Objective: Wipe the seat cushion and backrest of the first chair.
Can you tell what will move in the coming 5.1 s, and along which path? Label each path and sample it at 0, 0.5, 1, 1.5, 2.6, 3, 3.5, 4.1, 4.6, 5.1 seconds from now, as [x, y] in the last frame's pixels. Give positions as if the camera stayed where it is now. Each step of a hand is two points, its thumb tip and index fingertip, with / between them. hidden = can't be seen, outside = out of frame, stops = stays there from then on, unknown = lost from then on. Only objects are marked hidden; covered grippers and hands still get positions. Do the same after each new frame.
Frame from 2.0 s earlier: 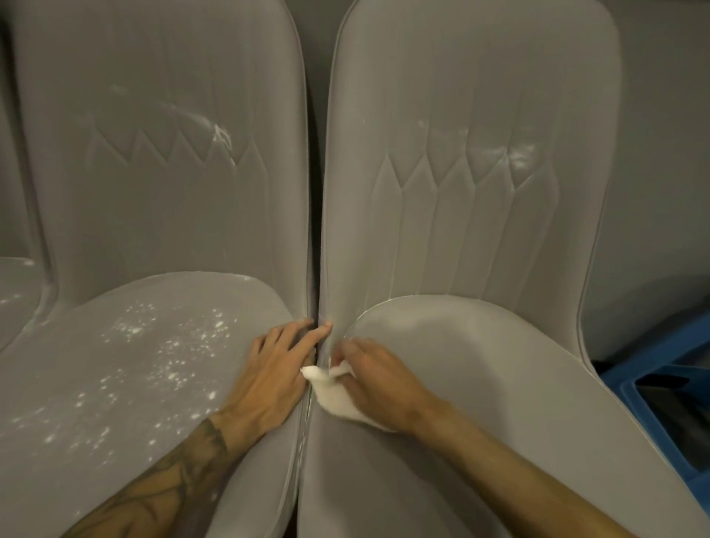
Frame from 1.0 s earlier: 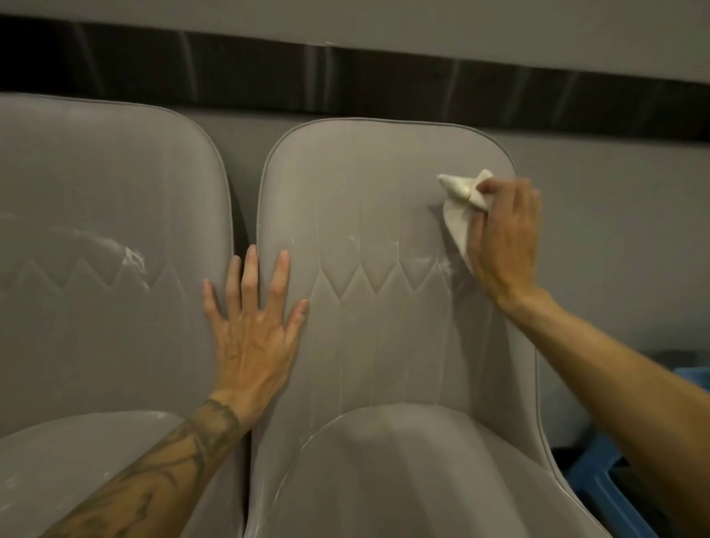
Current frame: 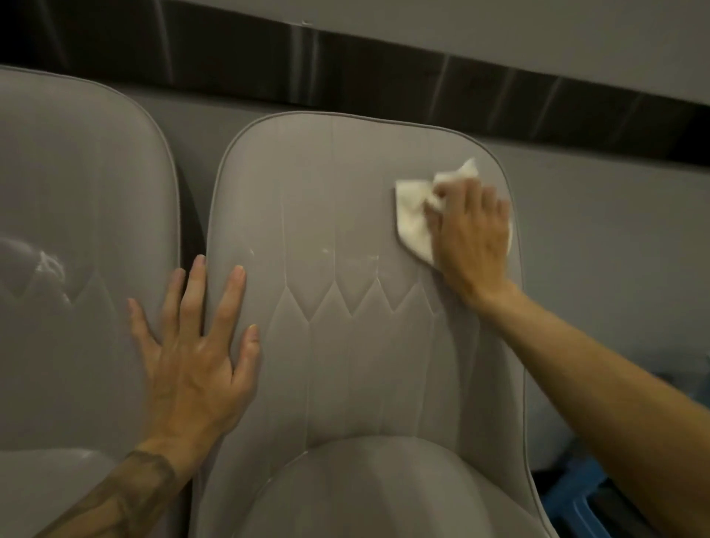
white cleaning cloth: [430, 211] [452, 176] [442, 245] [415, 324] [393, 241] [398, 225] [387, 254] [363, 361] [352, 396] [337, 321]
right hand: [433, 202]/[446, 194] [455, 155]/[471, 154] [446, 231]/[457, 225] [417, 318]/[417, 302] [371, 245]/[403, 244] [396, 213]/[409, 230] [376, 241]/[391, 253] [344, 356]/[355, 353] [336, 394]/[342, 384] [319, 314]/[332, 311]

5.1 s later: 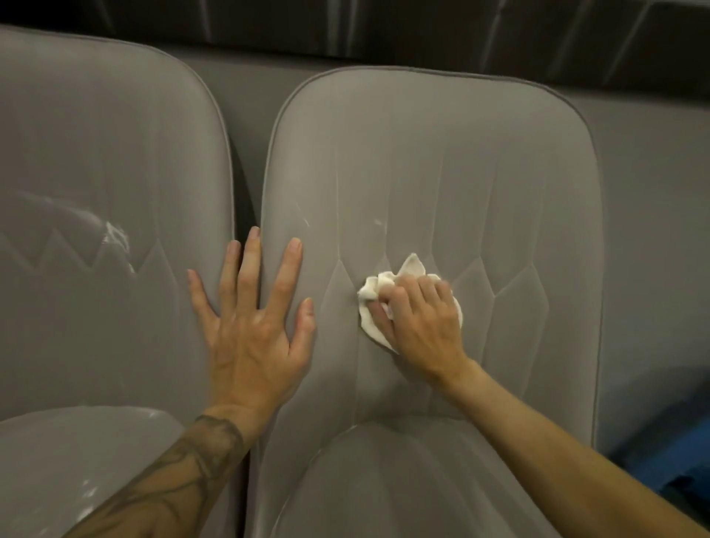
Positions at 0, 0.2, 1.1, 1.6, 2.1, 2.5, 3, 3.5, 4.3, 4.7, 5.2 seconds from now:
white cleaning cloth: [392, 297] [406, 141] [394, 109] [377, 317] [367, 303] [369, 211] [288, 116] [271, 195] [263, 502] [445, 454] [363, 453]
left hand: [302, 300]/[286, 240] [301, 300]/[287, 239] [300, 300]/[287, 239] [302, 300]/[288, 239] [301, 300]/[287, 240] [304, 302]/[291, 240] [233, 238]/[202, 180] [210, 264]/[198, 209] [213, 467]/[210, 398] outside/[243, 454] outside/[248, 462]
right hand: [373, 290]/[387, 287] [399, 119]/[420, 121] [387, 78]/[407, 83] [359, 313]/[370, 304] [359, 292]/[370, 288] [365, 196]/[382, 196] [280, 76]/[303, 73] [269, 176]/[290, 176] [256, 483]/[280, 479] [452, 430]/[465, 426] [351, 424]/[355, 427]

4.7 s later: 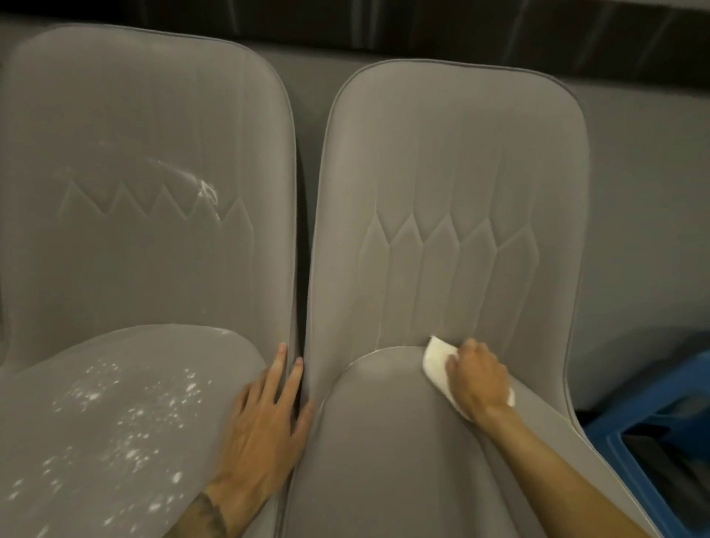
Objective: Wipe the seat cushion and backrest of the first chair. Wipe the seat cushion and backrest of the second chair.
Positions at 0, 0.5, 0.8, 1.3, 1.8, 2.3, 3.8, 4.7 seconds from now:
white cleaning cloth: [447, 373] [384, 366] [398, 367] [337, 413] [255, 441] [236, 401] [183, 367] [155, 367]
left hand: [311, 401]/[300, 354] [313, 406]/[302, 361] [311, 404]/[302, 360] [292, 400]/[300, 362] [208, 403]/[231, 370] [45, 387]/[104, 368] outside/[35, 376] [2, 396]/[31, 381]
right hand: [454, 354]/[465, 354] [376, 344]/[378, 349] [404, 353]/[405, 347] [339, 397]/[345, 378] [274, 418]/[281, 408] [228, 406]/[257, 389] [186, 362]/[202, 349] [152, 366]/[173, 356]

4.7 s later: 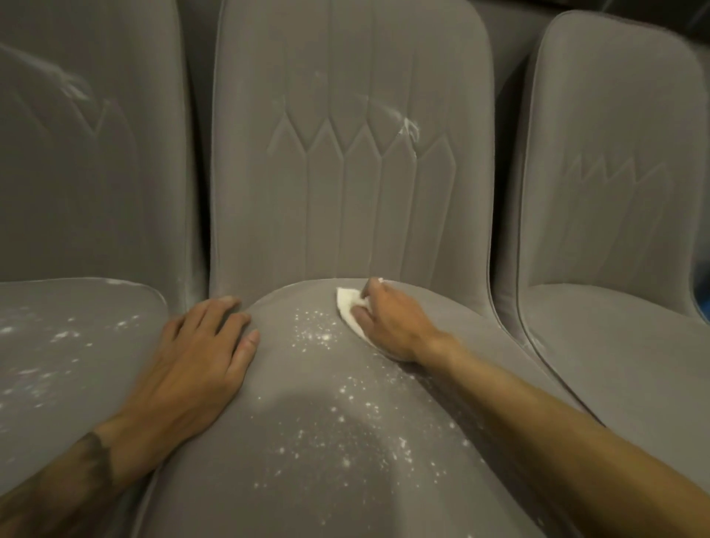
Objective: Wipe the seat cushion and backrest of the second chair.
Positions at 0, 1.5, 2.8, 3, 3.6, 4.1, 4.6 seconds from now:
white cleaning cloth: [355, 312] [377, 292] [400, 304] [369, 304] [383, 316] [336, 301] [360, 302]
right hand: [359, 308]/[368, 300] [377, 283]/[389, 282] [403, 299]/[409, 293] [376, 302]/[379, 296] [383, 307]/[385, 300] [337, 291]/[350, 291] [361, 290]/[375, 293]

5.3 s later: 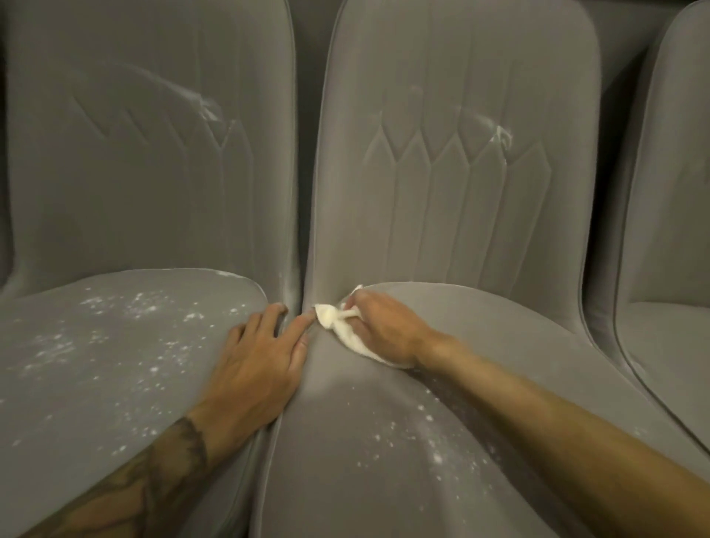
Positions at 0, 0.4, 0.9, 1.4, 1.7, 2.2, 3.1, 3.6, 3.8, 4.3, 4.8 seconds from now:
white cleaning cloth: [345, 328] [341, 334] [335, 324] [345, 350] [336, 345] [332, 352] [413, 334] [490, 333] [498, 339] [530, 334] [530, 367]
right hand: [347, 318]/[350, 308] [343, 325]/[342, 317] [336, 316]/[346, 316] [350, 341]/[357, 334] [328, 342]/[349, 331] [323, 343]/[338, 334] [411, 331]/[419, 324] [483, 330]/[489, 320] [495, 336]/[500, 330] [524, 327]/[534, 323] [526, 365]/[531, 358]

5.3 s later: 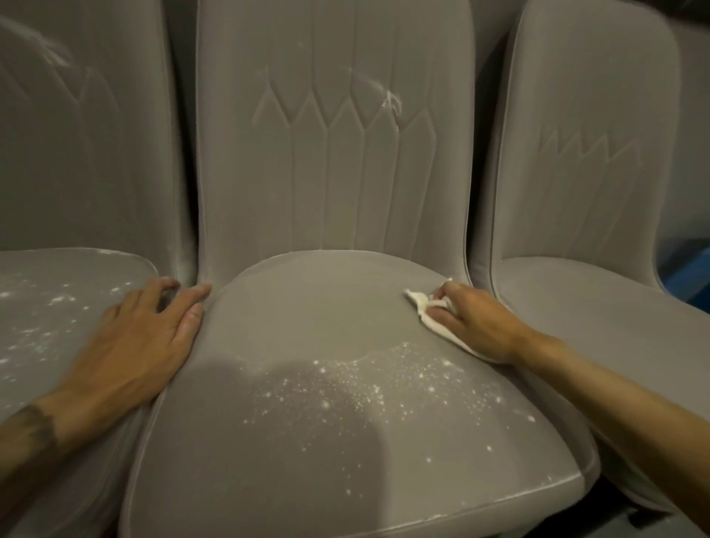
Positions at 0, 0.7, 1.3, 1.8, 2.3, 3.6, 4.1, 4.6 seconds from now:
white cleaning cloth: [434, 315] [348, 320] [304, 322] [239, 306] [205, 346] [168, 414] [202, 446] [303, 383]
left hand: [197, 304]/[202, 292] [195, 307]/[203, 293] [194, 304]/[203, 286] [191, 309]/[202, 286] [188, 315]/[201, 283] [157, 320]/[188, 312] [169, 328]/[189, 316] [173, 331]/[192, 313]
right hand: [426, 311]/[431, 304] [347, 315]/[357, 309] [299, 317]/[305, 307] [232, 295]/[244, 286] [191, 342]/[202, 328] [155, 401]/[172, 383] [191, 441]/[209, 414] [293, 384]/[300, 364]

